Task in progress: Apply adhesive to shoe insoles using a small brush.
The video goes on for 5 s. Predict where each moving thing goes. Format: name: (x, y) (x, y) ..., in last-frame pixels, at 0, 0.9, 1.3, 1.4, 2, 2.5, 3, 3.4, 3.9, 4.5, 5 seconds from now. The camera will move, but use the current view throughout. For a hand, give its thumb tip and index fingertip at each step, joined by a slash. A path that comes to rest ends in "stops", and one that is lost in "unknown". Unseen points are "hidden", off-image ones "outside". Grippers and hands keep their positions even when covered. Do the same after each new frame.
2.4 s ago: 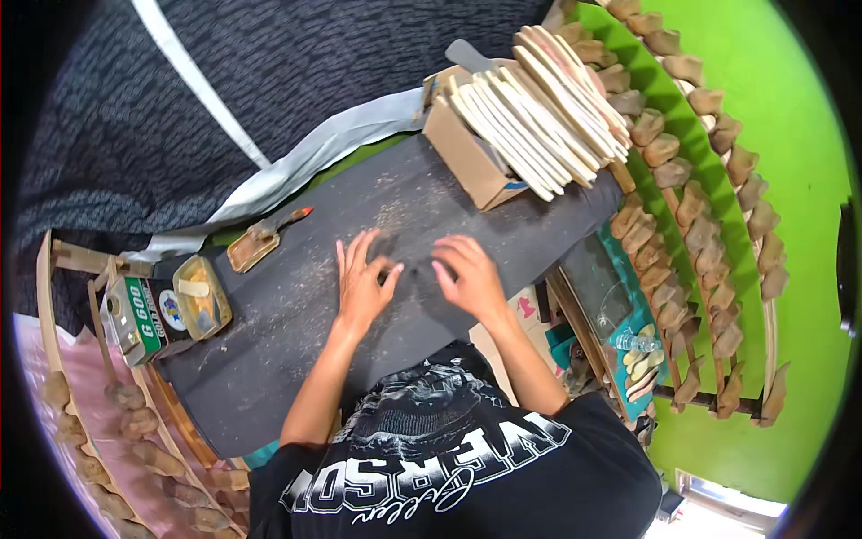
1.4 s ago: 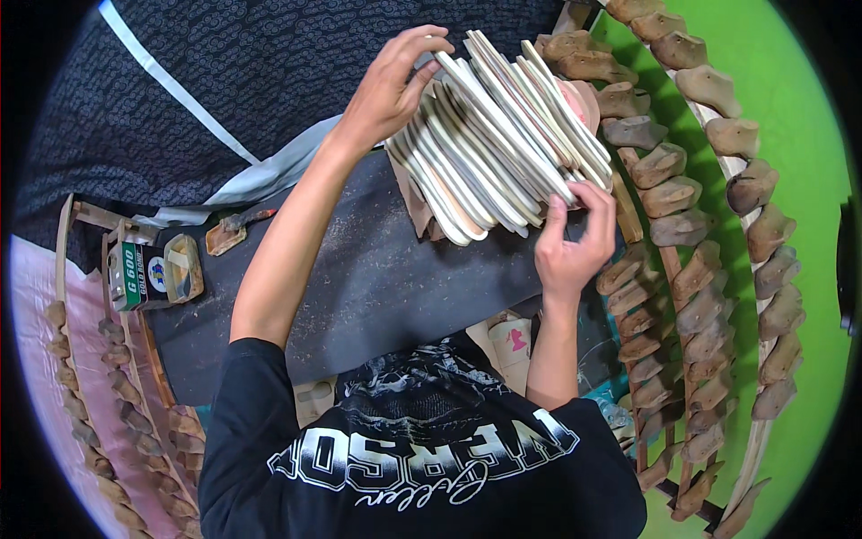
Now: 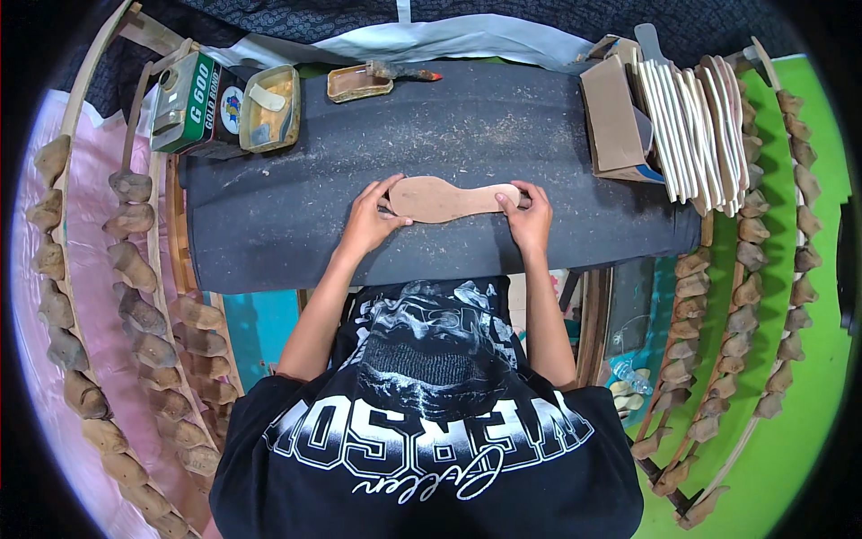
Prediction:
tan and white shoe insole: (454, 201) (446, 187) (446, 188) (445, 189) (450, 202) (444, 195) (438, 195) (431, 194) stops
red-tipped glue brush: (401, 71) (401, 71) (401, 71) (401, 71) (401, 71) (401, 71) (401, 71) (410, 75) (390, 61) (380, 61) (418, 149)
left hand: (408, 226)/(404, 176) (401, 193)/(380, 178) (402, 193)/(378, 182) (403, 194)/(378, 183) (405, 219)/(383, 201) (393, 195)/(378, 188) (390, 204)/(379, 193) (382, 203)/(379, 196) (359, 128)/(338, 102) (361, 128)/(340, 99) (401, 235)/(385, 182)
right hand: (500, 197)/(513, 184) (496, 195)/(506, 188) (497, 195)/(505, 188) (498, 195)/(505, 189) (496, 205)/(502, 191) (484, 191)/(497, 175) (472, 152)/(481, 141) (426, 86)/(425, 68) (408, 63)/(403, 52) (379, 59)/(383, 49) (433, 137)/(435, 133)

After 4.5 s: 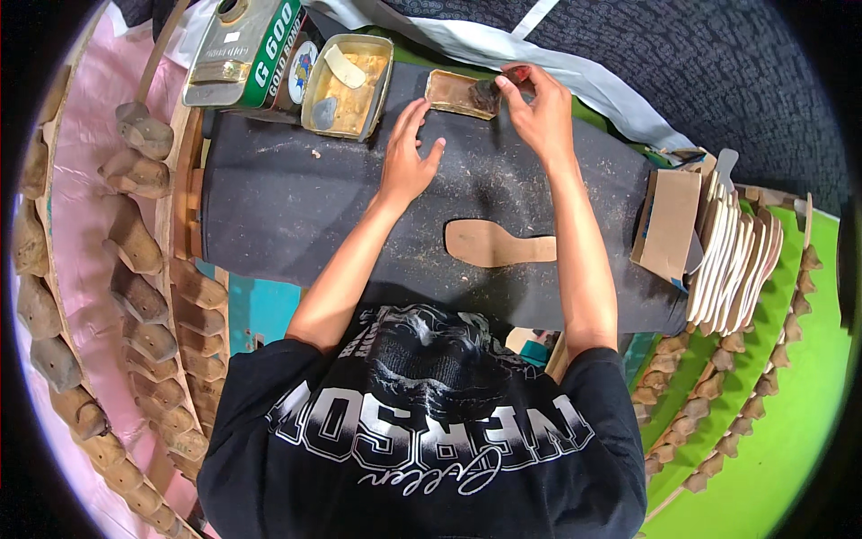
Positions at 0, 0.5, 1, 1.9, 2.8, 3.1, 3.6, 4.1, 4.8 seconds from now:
tan and white shoe insole: (501, 245) (501, 245) (519, 246) (509, 244) (489, 241) (520, 246) (516, 248) (489, 244) (500, 245)
red-tipped glue brush: (501, 88) (517, 212) (492, 237) (449, 236) (519, 231) (481, 233) (466, 234) (500, 239) (542, 257)
left hand: (441, 141)/(429, 101) (448, 264)/(448, 207) (451, 252)/(448, 214) (447, 244)/(445, 214) (449, 251)/(445, 215) (447, 242)/(445, 212) (451, 243)/(446, 211) (454, 251)/(446, 213) (455, 251)/(446, 214)
right hand: (495, 80)/(501, 70) (530, 199)/(531, 193) (491, 227)/(499, 223) (455, 233)/(462, 226) (509, 216)/(516, 216) (465, 226)/(473, 224) (462, 225)/(471, 223) (492, 233)/(499, 232) (533, 245)/(538, 243)

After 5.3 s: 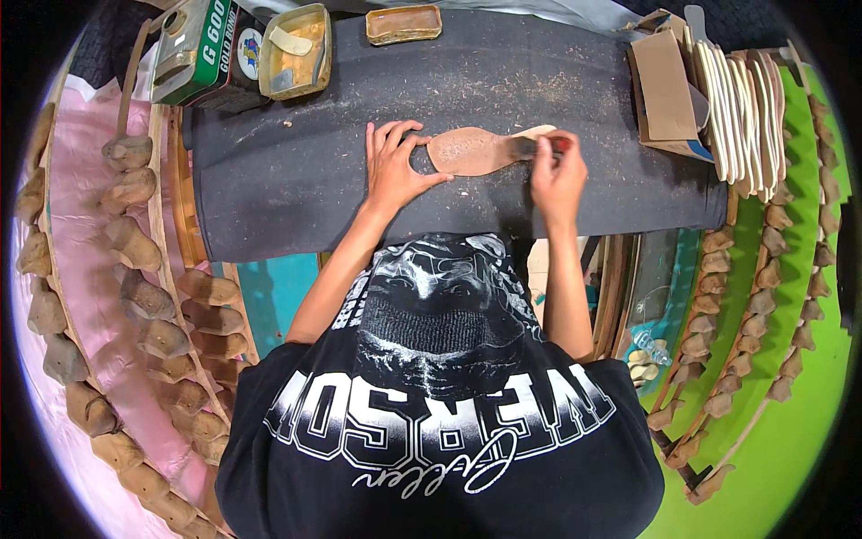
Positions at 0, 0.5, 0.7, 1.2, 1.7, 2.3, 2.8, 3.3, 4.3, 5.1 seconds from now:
red-tipped glue brush: (539, 147) (544, 151) (577, 142) (591, 126) (585, 123) (594, 124) (567, 133) (594, 126) (484, 143) (510, 137)
right hand: (535, 138)/(538, 138) (548, 145)/(549, 144) (575, 140)/(575, 135) (592, 120)/(592, 117) (586, 114)/(587, 113) (587, 115)/(588, 114) (562, 126)/(573, 123) (582, 124)/(597, 118) (478, 150)/(486, 137) (488, 138)/(494, 126)

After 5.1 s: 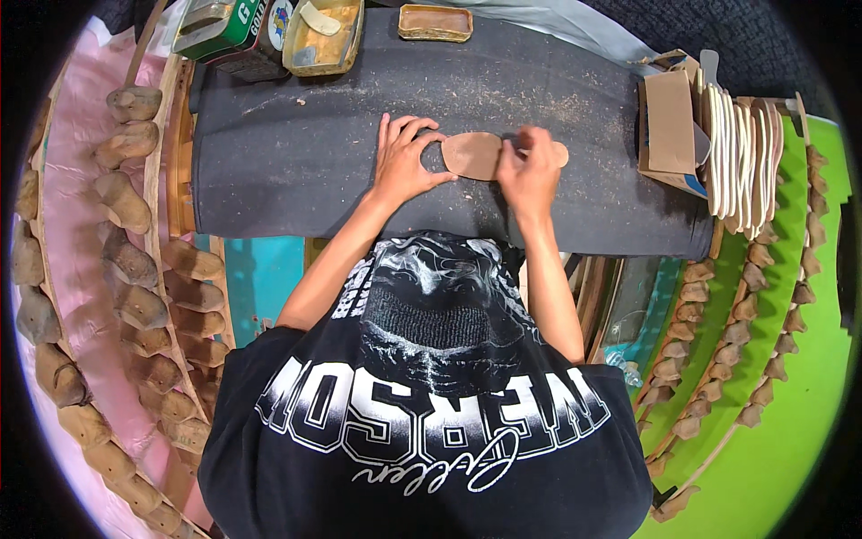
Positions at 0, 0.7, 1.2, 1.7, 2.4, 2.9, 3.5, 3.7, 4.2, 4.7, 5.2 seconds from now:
tan and white shoe insole: (492, 156) (499, 156) (487, 153) (487, 148) (486, 148) (485, 149) (483, 149) (479, 143) (482, 150) stops
red-tipped glue brush: (520, 148) (522, 170) (578, 93) (481, 6) (528, 35) (566, 124) (577, 133) (474, 156) (569, 144) (575, 147) (518, 152)
left hand: (451, 177)/(442, 139) (453, 179)/(444, 139) (440, 182)/(430, 138) stops
right hand: (498, 146)/(507, 135) (524, 176)/(525, 166) (561, 86)/(579, 82) (466, 10)/outside (507, 37)/(525, 26) (552, 125)/(562, 116) (569, 128)/(580, 121) (469, 162)/(477, 150) (562, 143)/(570, 137) (557, 145)/(571, 138) (505, 154)/(519, 144)

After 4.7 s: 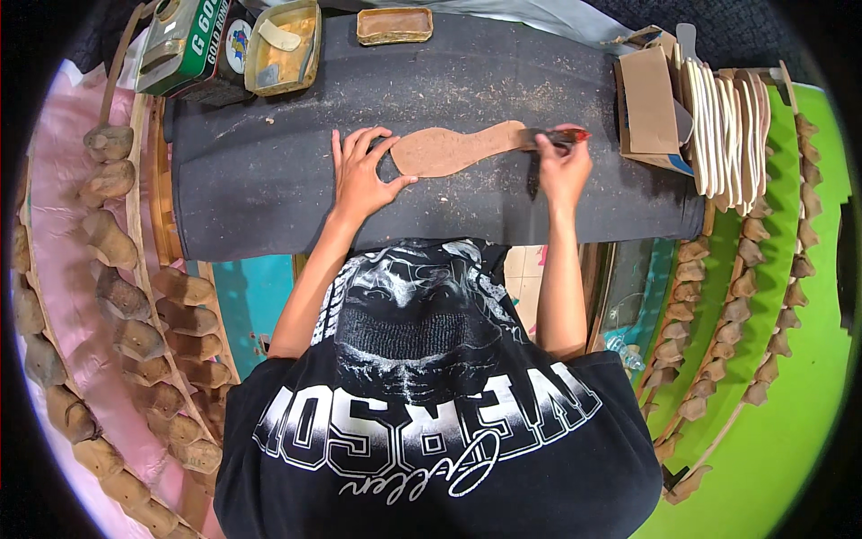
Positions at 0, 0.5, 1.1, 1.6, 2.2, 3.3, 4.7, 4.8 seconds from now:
tan and white shoe insole: (455, 150) (450, 150) (449, 143) (467, 140) (472, 144) hidden (454, 145) (454, 145)
red-tipped glue brush: (551, 137) (492, 149) (448, 163) (434, 156) (402, 147) (466, 148) (553, 140) (560, 134)
right hand: (532, 137)/(546, 128) (478, 152)/(492, 140) (443, 170)/(450, 156) (445, 156)/(439, 142) (407, 151)/(403, 136) (460, 162)/(461, 150) (534, 135)/(547, 130) (543, 132)/(554, 126)

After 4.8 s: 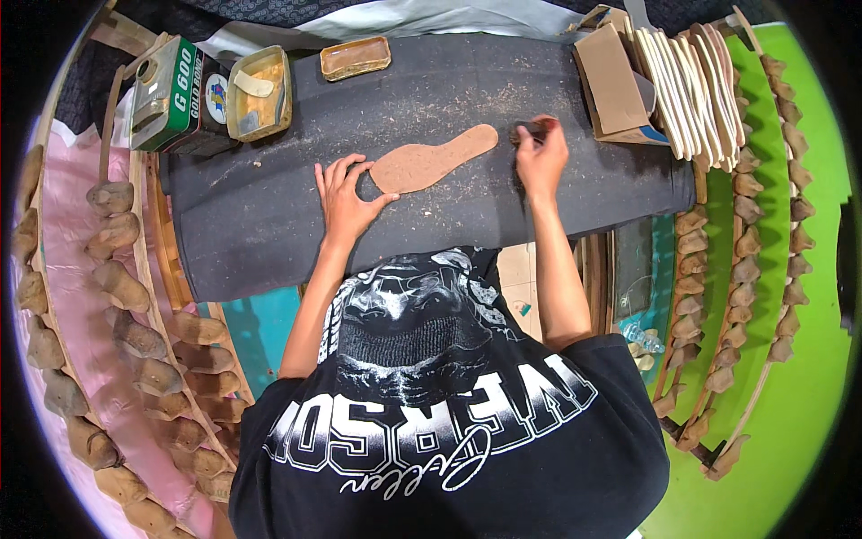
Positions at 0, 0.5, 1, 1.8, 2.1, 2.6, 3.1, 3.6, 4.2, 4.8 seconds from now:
red-tipped glue brush: (531, 131) (468, 136) (399, 166) (455, 135) (364, 173) (434, 151) (504, 140) (518, 145) (525, 139) (522, 131)
right hand: (514, 132)/(524, 124) (456, 144)/(464, 133) (398, 176)/(402, 160) (435, 141)/(447, 127) (378, 175)/(370, 160) (431, 159)/(429, 146) (501, 145)/(499, 133) (505, 147)/(511, 137) (509, 141)/(518, 132) (514, 135)/(516, 124)

